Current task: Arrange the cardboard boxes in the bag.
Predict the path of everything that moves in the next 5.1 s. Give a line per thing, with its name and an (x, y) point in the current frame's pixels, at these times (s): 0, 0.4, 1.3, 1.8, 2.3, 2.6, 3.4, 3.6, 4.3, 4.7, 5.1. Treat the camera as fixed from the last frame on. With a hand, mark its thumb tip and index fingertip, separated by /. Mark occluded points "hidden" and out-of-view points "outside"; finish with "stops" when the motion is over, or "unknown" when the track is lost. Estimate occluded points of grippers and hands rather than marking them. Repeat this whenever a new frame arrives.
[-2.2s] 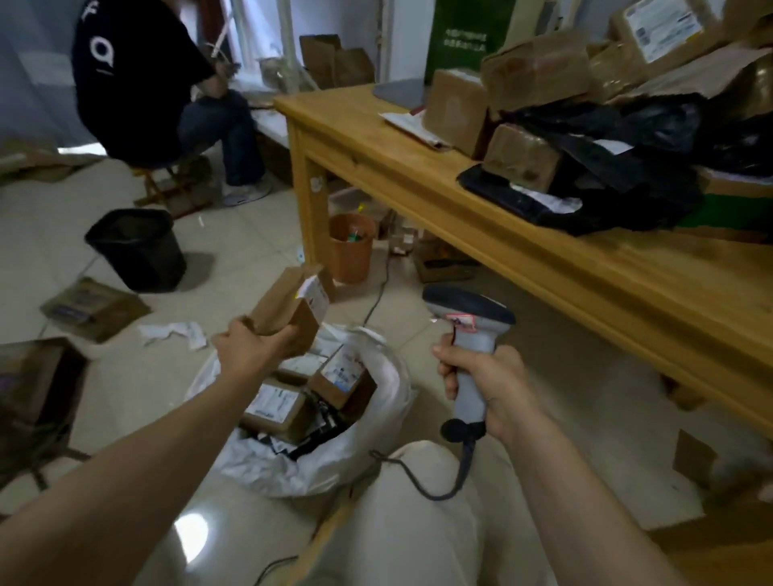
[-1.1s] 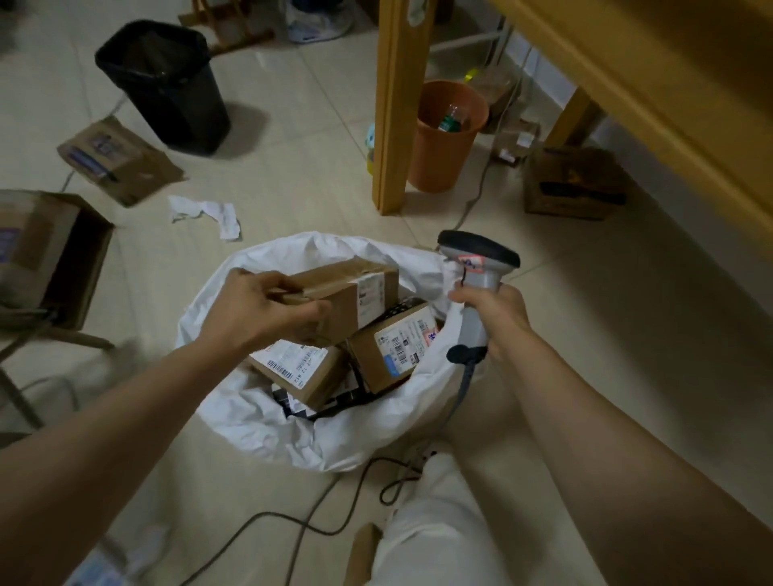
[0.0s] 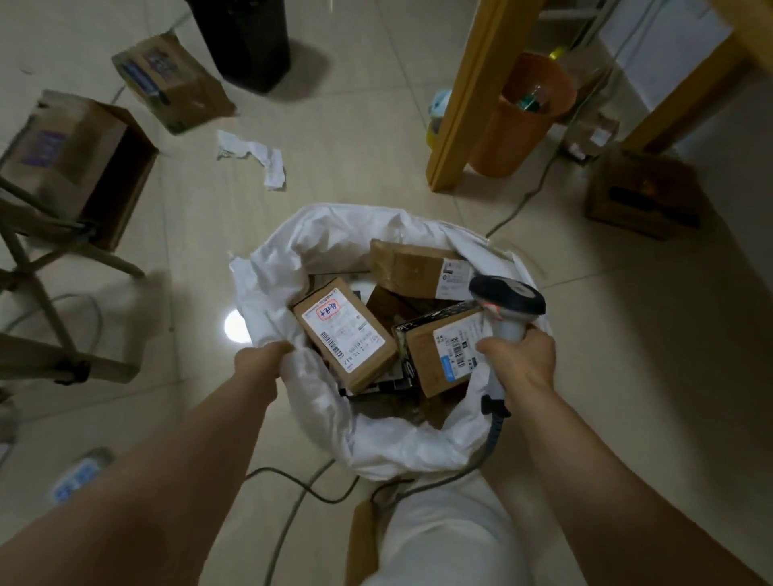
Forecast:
gray barcode scanner: (508, 324) (650, 220) (599, 321) (602, 334) (620, 329) (621, 328) (557, 318) (554, 321) (537, 328) (532, 338) (685, 287)
large white woven bag: (386, 341) (392, 289) (371, 366) (377, 373) (401, 367) (401, 369) (376, 387) (374, 386) (353, 391) (350, 409) (346, 383)
long narrow cardboard box: (423, 272) (423, 272) (423, 272) (423, 272) (402, 285) (362, 290) (319, 311) (319, 313) (354, 273) stops
cardboard box with black printed tape: (444, 350) (444, 350) (444, 350) (414, 395) (417, 404) stops
left hand: (294, 348)/(278, 356) (269, 243)/(279, 247) (401, 355)/(369, 284) (392, 404)/(387, 387) (411, 305)/(418, 268) (358, 293)/(352, 277) (334, 305)/(347, 281) (273, 286)/(263, 288) (252, 322)/(243, 327) (298, 365)/(245, 345) (207, 204)/(185, 206)
right hand: (479, 339)/(491, 332) (597, 244)/(635, 231) (551, 342)/(580, 326) (553, 352)/(581, 334) (572, 342)/(594, 324) (574, 337)/(598, 322) (515, 329)/(543, 314) (512, 329)/(538, 318) (498, 337)/(526, 326) (493, 351)/(521, 338) (621, 303)/(663, 288)

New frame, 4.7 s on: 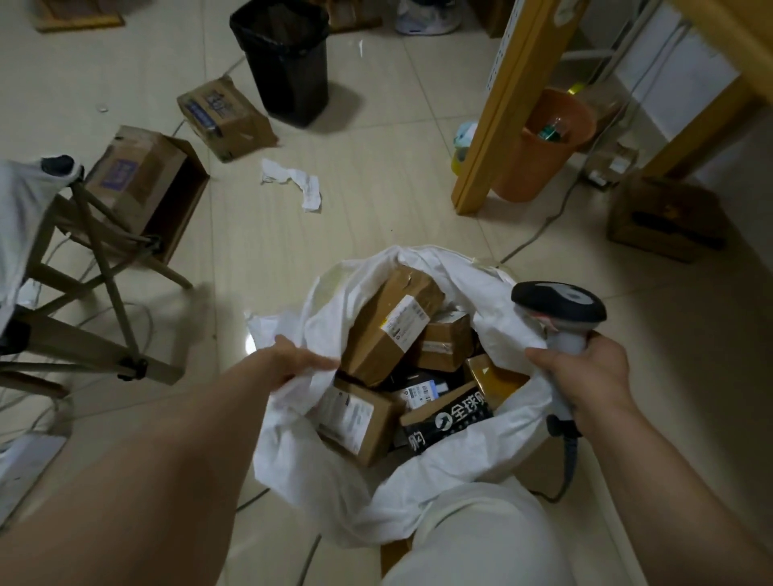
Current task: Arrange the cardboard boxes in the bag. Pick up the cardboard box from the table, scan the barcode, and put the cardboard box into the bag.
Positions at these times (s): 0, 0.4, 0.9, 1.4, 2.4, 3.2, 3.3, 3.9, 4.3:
gray barcode scanner: (564, 338) (707, 286) (696, 213) (661, 282) outside hidden hidden hidden hidden
large white woven bag: (401, 393) (418, 336) (411, 310) (425, 333) (525, 481) stops
left hand: (341, 365)/(290, 347) (276, 217)/(257, 218) (232, 204)/(229, 206) (337, 370)/(314, 371) (461, 401)/(392, 330) unknown
right hand: (527, 349)/(553, 340) (647, 300)/(686, 289) (643, 231)/(691, 215) (620, 299)/(648, 285) outside unknown

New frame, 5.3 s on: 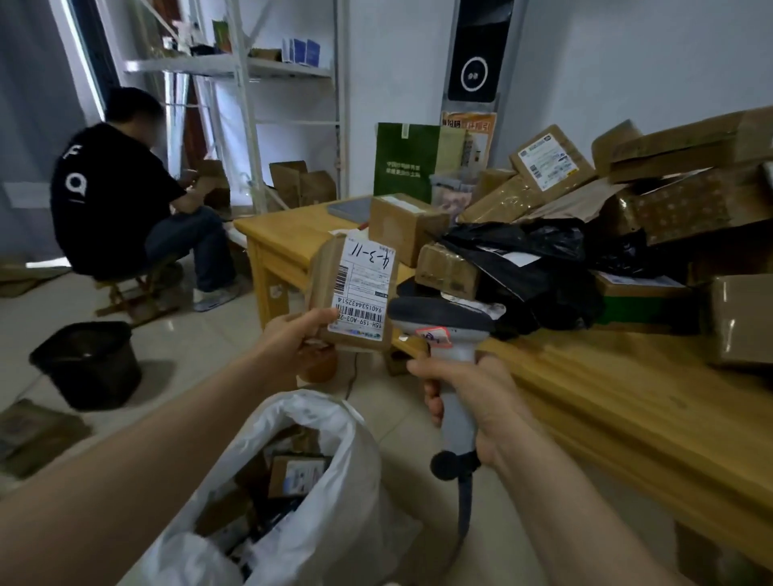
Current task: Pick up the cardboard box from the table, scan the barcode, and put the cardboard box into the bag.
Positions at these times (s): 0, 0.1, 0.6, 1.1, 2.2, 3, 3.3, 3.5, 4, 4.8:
gray barcode scanner: (449, 358) (427, 372) (395, 379) (381, 374) (308, 445) (309, 447) (384, 392) (474, 345) (747, 248) outside
large white woven bag: (284, 498) (284, 498) (284, 498) (284, 498) (269, 505) (258, 492) (273, 514) stops
cardboard box with label marked 4-3-11: (353, 290) (337, 297) (306, 301) (300, 304) (284, 483) hidden hidden hidden hidden hidden
flat cardboard box with white labels: (691, 145) (691, 145) (691, 145) (691, 145) (691, 145) (691, 145) (691, 145) (691, 145) (691, 145) (740, 144)
left hand: (338, 315)/(335, 319) (324, 322)/(320, 326) (290, 328)/(279, 327) (282, 330)/(276, 331) (182, 491)/(155, 515) (200, 470)/(187, 464) (336, 384)/(322, 354) (424, 324)/(411, 290) (673, 176)/(662, 151) (703, 193)/(709, 136)
right hand: (406, 366)/(419, 368) (380, 385)/(394, 383) (345, 396)/(361, 393) (333, 382)/(344, 385) (278, 476)/(309, 454) (286, 458)/(294, 458) (358, 390)/(364, 406) (439, 344)/(447, 358) (685, 235)/(699, 244) outside

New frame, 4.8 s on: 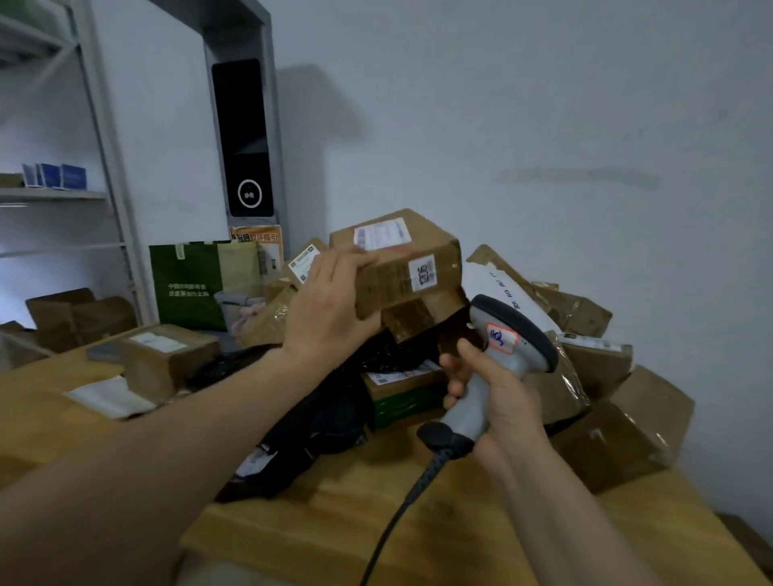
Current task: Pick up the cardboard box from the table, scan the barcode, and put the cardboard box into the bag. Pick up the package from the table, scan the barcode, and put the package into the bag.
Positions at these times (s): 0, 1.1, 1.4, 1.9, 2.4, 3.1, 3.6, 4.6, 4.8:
gray barcode scanner: (498, 362) outside outside outside outside outside (287, 523) (383, 439) (377, 449)
flat cardboard box with white labels: (396, 262) outside outside outside outside hidden hidden hidden hidden
tan mailer package: (351, 298) (351, 298) (351, 298) (351, 298) (351, 298) (351, 298) (351, 298) (327, 247) (316, 237)
left hand: (380, 308)/(367, 260) outside outside outside outside outside (215, 427)/(211, 393) (259, 237)/(278, 247) (228, 217)/(237, 226)
right hand: (450, 346)/(458, 350) outside outside outside outside outside (232, 536)/(240, 527) (340, 451)/(355, 461) (326, 462)/(336, 468)

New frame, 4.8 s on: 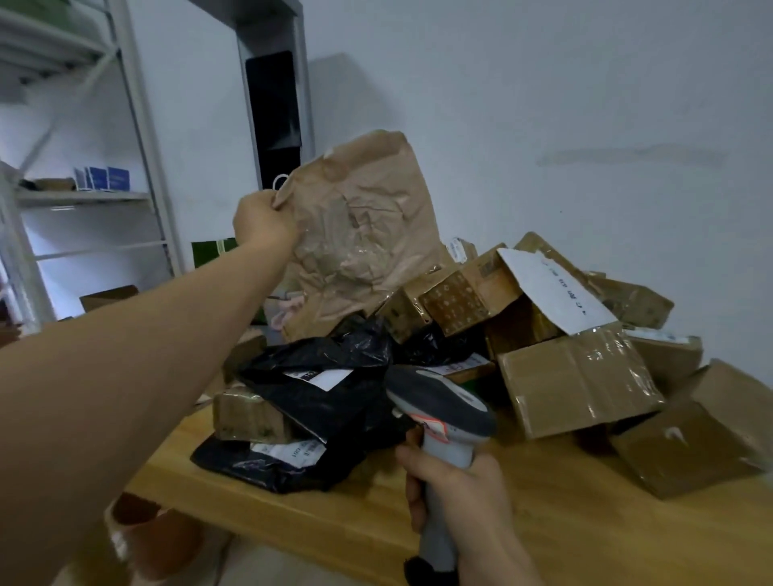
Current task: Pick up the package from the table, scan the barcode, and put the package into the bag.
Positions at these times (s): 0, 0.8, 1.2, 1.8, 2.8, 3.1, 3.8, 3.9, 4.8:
gray barcode scanner: (444, 447) outside outside outside outside outside outside outside outside
tan mailer package: (360, 230) (452, 540) (436, 563) (396, 453) (355, 454) (287, 455) outside outside outside
left hand: (278, 212)/(288, 220) outside (401, 553)/(373, 572) (324, 491)/(319, 492) (279, 479)/(274, 475) (208, 493)/(202, 493) outside outside outside
right hand: (392, 459)/(404, 466) outside outside outside outside outside outside outside outside

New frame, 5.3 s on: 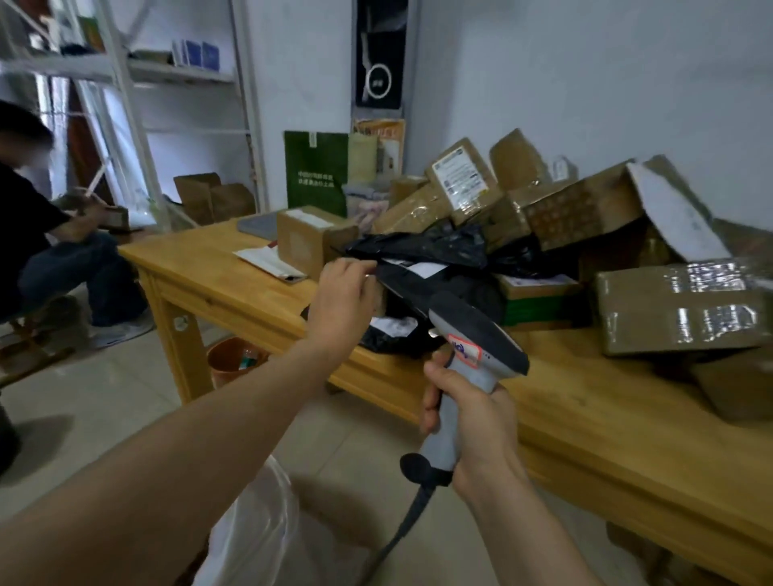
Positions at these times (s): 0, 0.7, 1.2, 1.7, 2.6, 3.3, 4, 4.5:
gray barcode scanner: (469, 375) (531, 356) (537, 358) (678, 417) (612, 423) (625, 463) (588, 464) (572, 463)
black plastic mailer package: (420, 245) (436, 212) (384, 112) (525, 303) (533, 399) (495, 330) (445, 338) (425, 326)
left hand: (368, 277)/(371, 260) (401, 200)/(405, 199) (351, 114)/(352, 111) (484, 299)/(502, 295) (488, 397)/(493, 389) (488, 293)/(475, 283) (466, 269)/(451, 258) (450, 263)/(442, 249)
right hand: (422, 370)/(427, 366) (472, 355)/(483, 369) (471, 356)/(474, 342) (578, 406)/(620, 423) (558, 414)/(569, 411) (567, 464)/(584, 472) (525, 453)/(553, 496) (507, 451)/(533, 495)

